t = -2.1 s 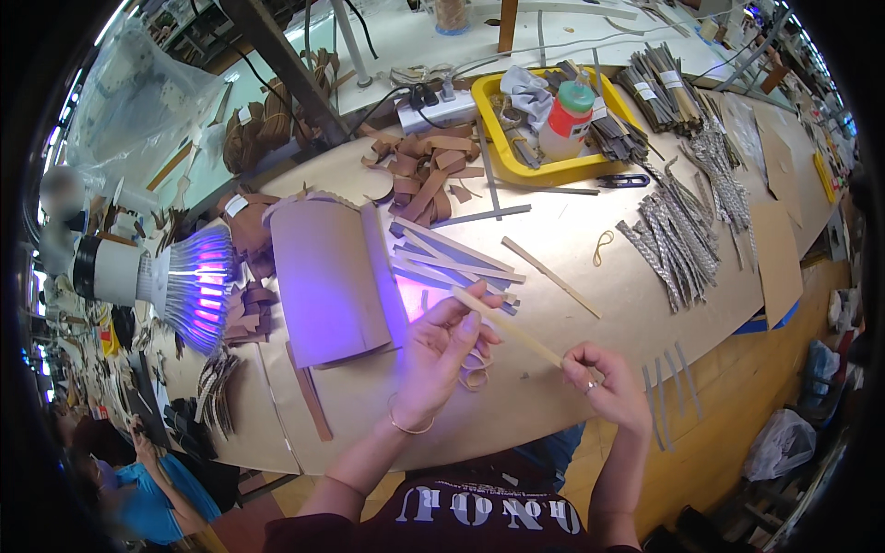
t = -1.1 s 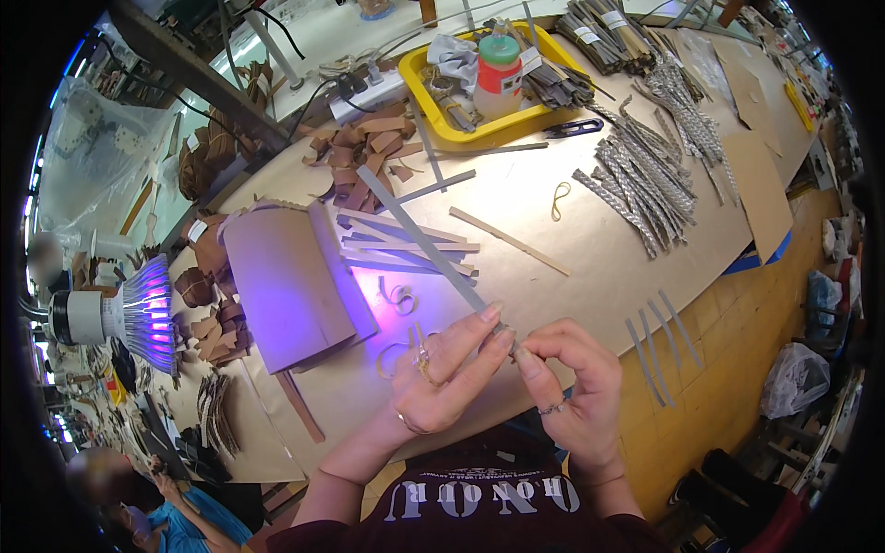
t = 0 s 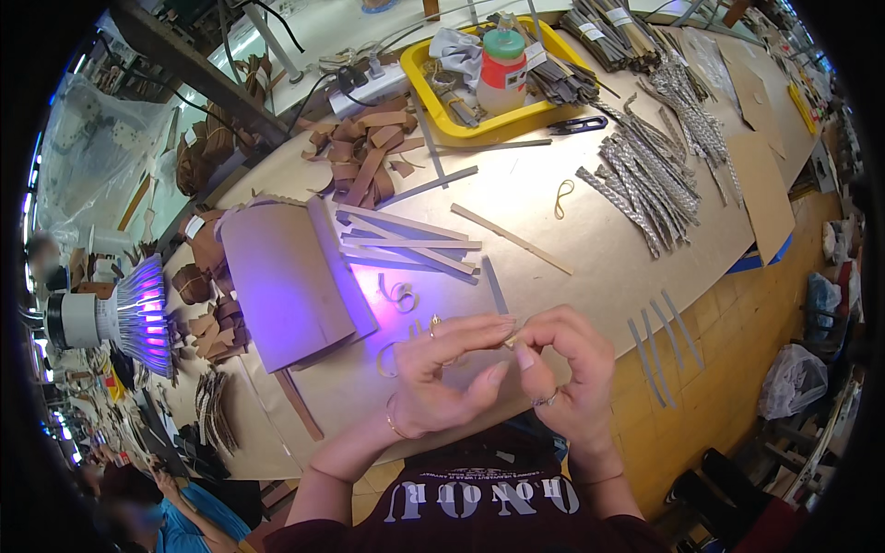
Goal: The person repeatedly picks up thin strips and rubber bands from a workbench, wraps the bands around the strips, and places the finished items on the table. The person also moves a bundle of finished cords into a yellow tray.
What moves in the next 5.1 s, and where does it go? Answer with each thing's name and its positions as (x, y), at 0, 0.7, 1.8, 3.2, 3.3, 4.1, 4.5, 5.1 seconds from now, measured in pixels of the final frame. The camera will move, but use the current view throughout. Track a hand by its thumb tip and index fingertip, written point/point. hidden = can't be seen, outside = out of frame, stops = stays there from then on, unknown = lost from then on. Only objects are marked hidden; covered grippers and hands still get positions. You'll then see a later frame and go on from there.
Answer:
thin gray adhesive strip: (496, 293) (374, 338) (600, 334) (697, 309) stops
thin gray adhesive strip: hidden hidden hidden hidden hidden (416, 238) (445, 328) (468, 310)
tan backing paper ribbon: hidden hidden (583, 368) (443, 354) (433, 361) (418, 353) stops
left hand: (499, 351)/(504, 329) (331, 356)/(339, 329) (532, 367)/(534, 330) (419, 352)/(404, 354) (426, 352)/(404, 353) (437, 320)/(426, 293) (467, 310)/(461, 277) (495, 335)/(509, 307)
right hand: (515, 351)/(518, 343) (534, 348)/(553, 321) (575, 352)/(561, 345) (677, 296)/(693, 321) (695, 284)/(718, 294) (495, 254)/(497, 248) (534, 312)/(543, 304) (511, 359)/(511, 350)

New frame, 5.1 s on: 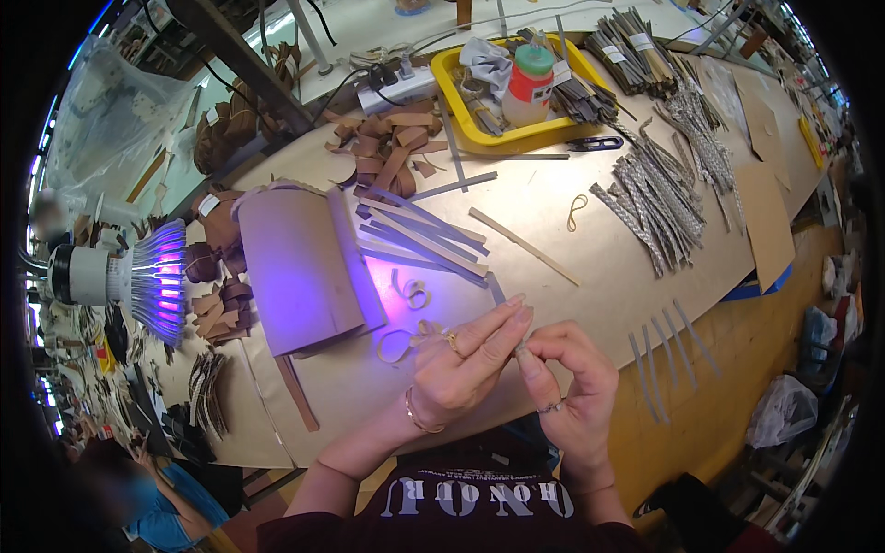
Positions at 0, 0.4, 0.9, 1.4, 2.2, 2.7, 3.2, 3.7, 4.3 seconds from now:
thin gray adhesive strip: (499, 297) (507, 299) (447, 323) (455, 286) (695, 309) stops
thin gray adhesive strip: hidden hidden hidden hidden hidden hidden (411, 205) (473, 308) (506, 342)
left hand: (506, 334)/(523, 307) (508, 340)/(529, 306) (346, 305)/(379, 287) (376, 468)/(406, 428) (500, 350)/(520, 331) (528, 387)/(546, 367) (503, 389)/(522, 364) (450, 310)/(442, 285) (483, 338)/(503, 313)
right hand: (521, 358)/(522, 349) (522, 357)/(525, 343) (528, 347)/(529, 343) (453, 384)/(460, 373) (690, 309)/(689, 322) (704, 285)/(725, 283) (427, 215)/(440, 207) (505, 324)/(513, 322) (507, 360)/(510, 348)

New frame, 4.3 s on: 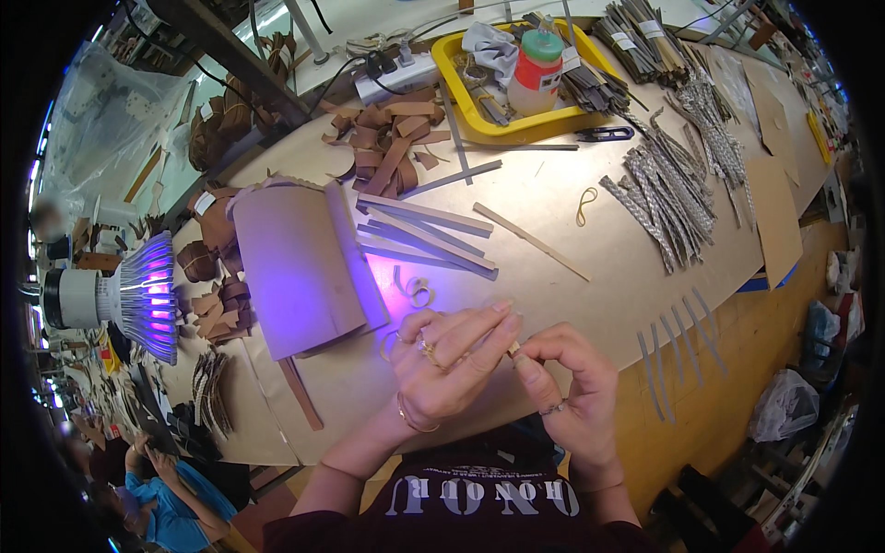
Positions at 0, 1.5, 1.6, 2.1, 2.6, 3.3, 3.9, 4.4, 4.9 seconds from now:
thin gray adhesive strip: (513, 347) (520, 343) (518, 302) (472, 374) (554, 405) (709, 304) hidden hidden (723, 314)
thin gray adhesive strip: hidden hidden hidden hidden hidden hidden hidden (424, 214) (479, 319)
tan backing paper ribbon: hidden hidden hidden (461, 336) (493, 355) (491, 339) (470, 336) hidden hidden
left hand: (489, 342)/(510, 318) (504, 354)/(512, 316) (500, 359)/(503, 321) (452, 316)/(471, 313) (452, 309)/(467, 311) (466, 333)/(465, 334) (399, 327)/(398, 315) (438, 328)/(439, 313) (440, 305)/(440, 268)
right hand: (514, 366)/(517, 354) (522, 359)/(529, 350) (521, 362)/(529, 353) (536, 416)/(553, 390) (600, 447)/(601, 433) (699, 283)/(720, 265) (557, 277)/(568, 254) (462, 252)/(472, 251) (511, 342)/(517, 334)

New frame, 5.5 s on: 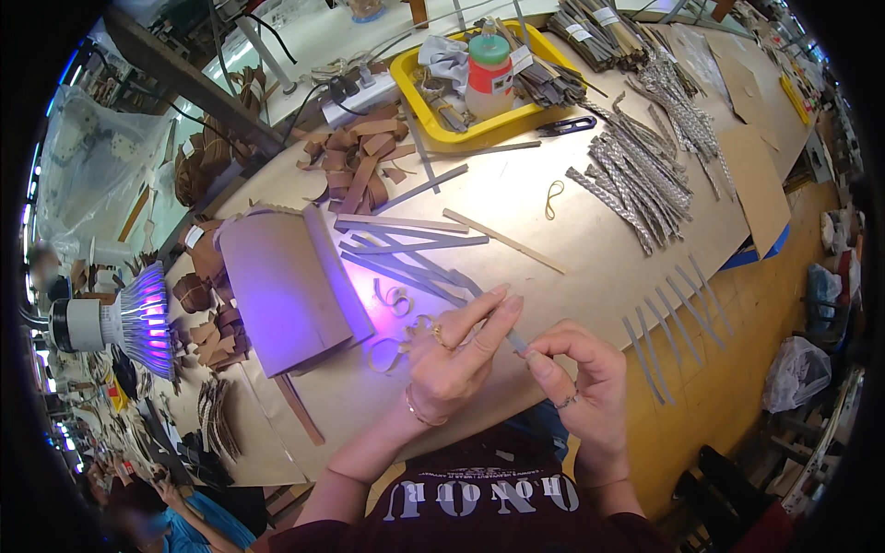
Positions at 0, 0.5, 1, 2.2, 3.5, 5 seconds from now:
thin gray adhesive strip: (491, 312) (488, 303) (468, 337) (596, 372) (714, 274) (714, 274)
thin gray adhesive strip: hidden hidden hidden (450, 222) (382, 225) (469, 355)
left hand: (483, 326)/(512, 298) (499, 340)/(521, 312) (398, 324)/(416, 312) (507, 382)/(517, 366) (428, 346)/(418, 320) (481, 353)/(496, 334)
right hand: (529, 361)/(526, 353) (528, 353)/(532, 348) (518, 358)/(525, 348) (576, 368)/(577, 357) (456, 244)/(460, 234) (504, 362)/(506, 351)

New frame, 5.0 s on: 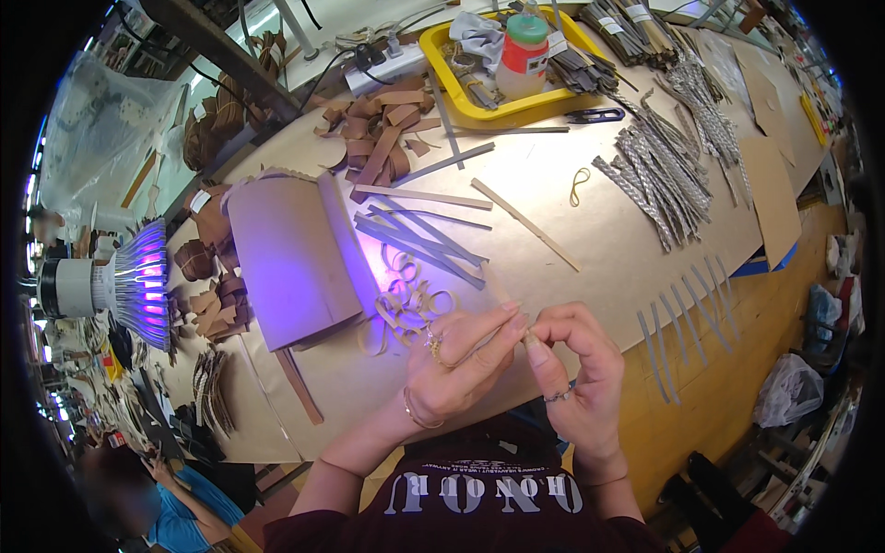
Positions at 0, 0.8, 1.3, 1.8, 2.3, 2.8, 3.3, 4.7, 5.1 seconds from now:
thin gray adhesive strip: (527, 333) (505, 281) (513, 348) (568, 423) (565, 416) (687, 371) (632, 350) (632, 371) (632, 371)
thin gray adhesive strip: hidden hidden hidden hidden hidden hidden hidden (504, 325) (527, 349)
tan backing paper ribbon: hidden hidden (486, 314) (514, 369) (509, 382) (391, 289) (423, 308) hidden hidden
left hand: (500, 337)/(521, 318) (508, 334)/(523, 312) (463, 305)/(475, 287) (488, 308)/(508, 313) (515, 385)/(521, 385) (360, 252)/(367, 264) (408, 317)/(405, 312) (457, 298)/(462, 264) (513, 345)/(533, 309)
right hand: (526, 348)/(529, 336) (526, 338)/(530, 327) (531, 377)/(540, 354) (529, 415)/(528, 400) (535, 404)/(541, 396) (686, 367)/(664, 398) (624, 335)/(633, 375) (548, 348)/(555, 349) (535, 370)/(535, 354)

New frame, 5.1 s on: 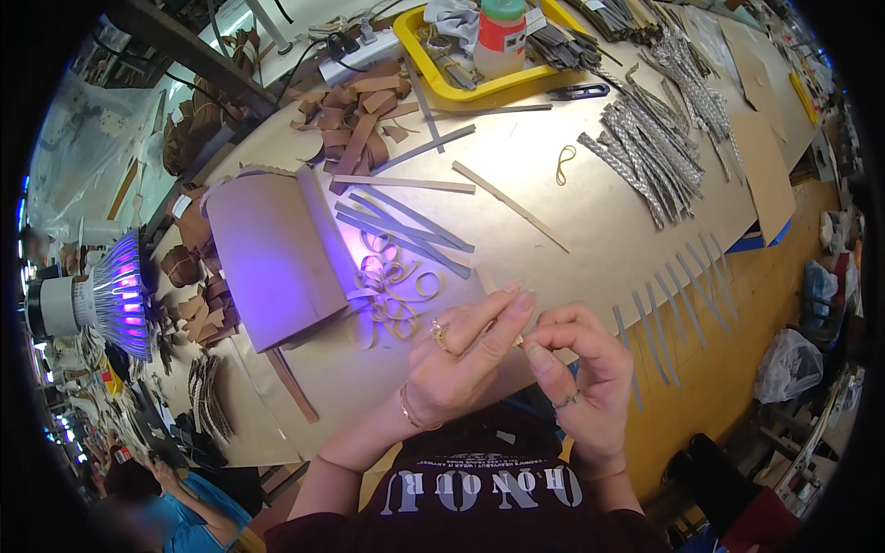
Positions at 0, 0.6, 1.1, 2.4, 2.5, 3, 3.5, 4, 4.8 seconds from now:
thin gray adhesive strip: (517, 336) (523, 326) (514, 280) (509, 387) (556, 414) (736, 243) (725, 261) (730, 261) (727, 238)
tan backing paper ribbon: hidden hidden hidden (451, 325) (435, 332) (423, 302) (437, 324) (429, 318) (409, 308)
left hand: (502, 332)/(521, 294) (510, 323)/(521, 284) (510, 336)/(527, 307) (409, 285)/(427, 274) (366, 271)/(385, 258) (387, 276)/(404, 286) (414, 304)/(426, 316) (404, 297)/(418, 310) (392, 312)/(390, 306)
right hand: (527, 358)/(525, 341) (526, 341)/(532, 330) (515, 348)/(519, 330) (570, 441)/(568, 435) (687, 462)/(688, 466) (729, 248)/(739, 224) (720, 239)/(738, 215) (729, 249)/(743, 224) (738, 219)/(762, 208)

